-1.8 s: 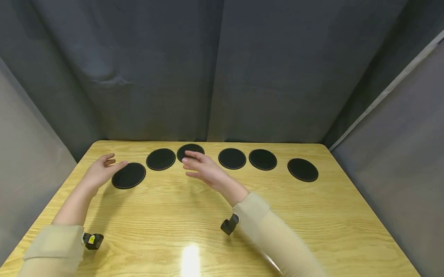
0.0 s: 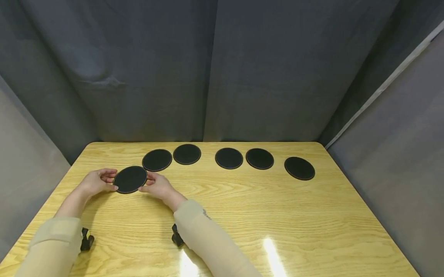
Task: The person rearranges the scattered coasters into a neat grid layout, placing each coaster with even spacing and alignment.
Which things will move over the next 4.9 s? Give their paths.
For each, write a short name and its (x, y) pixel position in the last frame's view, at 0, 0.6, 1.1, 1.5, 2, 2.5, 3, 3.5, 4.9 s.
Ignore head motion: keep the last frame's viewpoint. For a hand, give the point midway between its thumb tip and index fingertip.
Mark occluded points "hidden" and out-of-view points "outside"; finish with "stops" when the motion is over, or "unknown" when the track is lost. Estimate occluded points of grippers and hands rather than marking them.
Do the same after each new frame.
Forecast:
round black coaster: (130, 179) (133, 181) (136, 183) (140, 185) (146, 182) (159, 175) (181, 174) (194, 181) (192, 181)
left hand: (128, 178) (133, 179) (137, 182) (141, 181) (148, 176) (159, 170) (179, 171) (193, 177) (190, 176)
right hand: (152, 179) (154, 181) (156, 181) (160, 182) (166, 179) (179, 172) (200, 171) (213, 180) (209, 178)

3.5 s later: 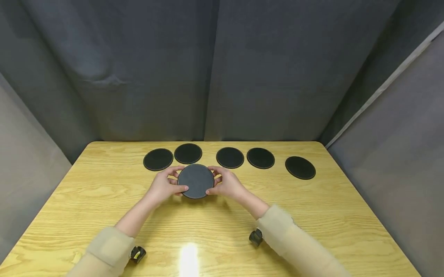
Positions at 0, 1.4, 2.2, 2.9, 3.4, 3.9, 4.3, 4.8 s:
left hand: (194, 177) (191, 176) (186, 174) (165, 158) (155, 155) (156, 158) stops
right hand: (214, 179) (210, 178) (208, 175) (194, 163) (185, 159) (180, 162) (178, 163) (177, 165)

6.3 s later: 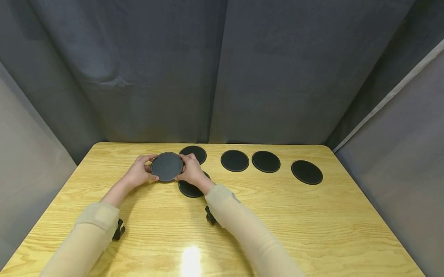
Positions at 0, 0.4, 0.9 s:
round black coaster: (167, 166) (172, 164) (182, 163)
left hand: (166, 166) (171, 163) (180, 162)
right hand: (185, 166) (191, 164) (201, 163)

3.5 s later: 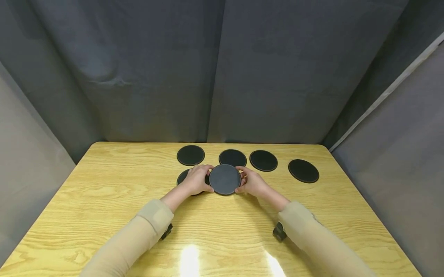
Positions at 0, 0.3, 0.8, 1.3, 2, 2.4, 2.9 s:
round black coaster: (192, 182) (192, 182) (192, 182) (186, 184) (181, 185) stops
round black coaster: (225, 179) (225, 180) (224, 181) (218, 184) (214, 184) stops
left hand: (221, 178) (221, 179) (221, 180) (215, 183) (211, 183) (209, 182) (205, 172)
right hand: (242, 178) (242, 179) (241, 180) (235, 183) (231, 183) (232, 180) (229, 172)

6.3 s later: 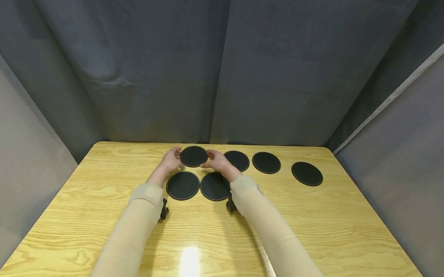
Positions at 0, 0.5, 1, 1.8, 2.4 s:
round black coaster: (194, 156) (197, 154) (200, 154) (206, 152) (218, 154)
left hand: (191, 157) (193, 155) (198, 153) (205, 152) (215, 153)
right hand: (211, 157) (212, 155) (217, 154) (224, 153) (236, 154)

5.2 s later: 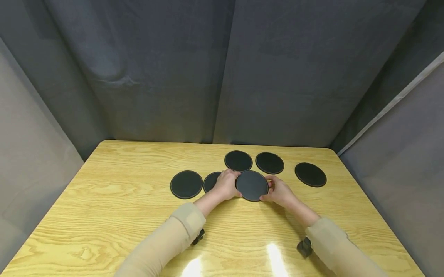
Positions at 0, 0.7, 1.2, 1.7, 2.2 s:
left hand: (247, 183) (247, 184) (247, 184) (245, 181) (242, 164)
right hand: (268, 187) (267, 189) (267, 189) (268, 184) (266, 167)

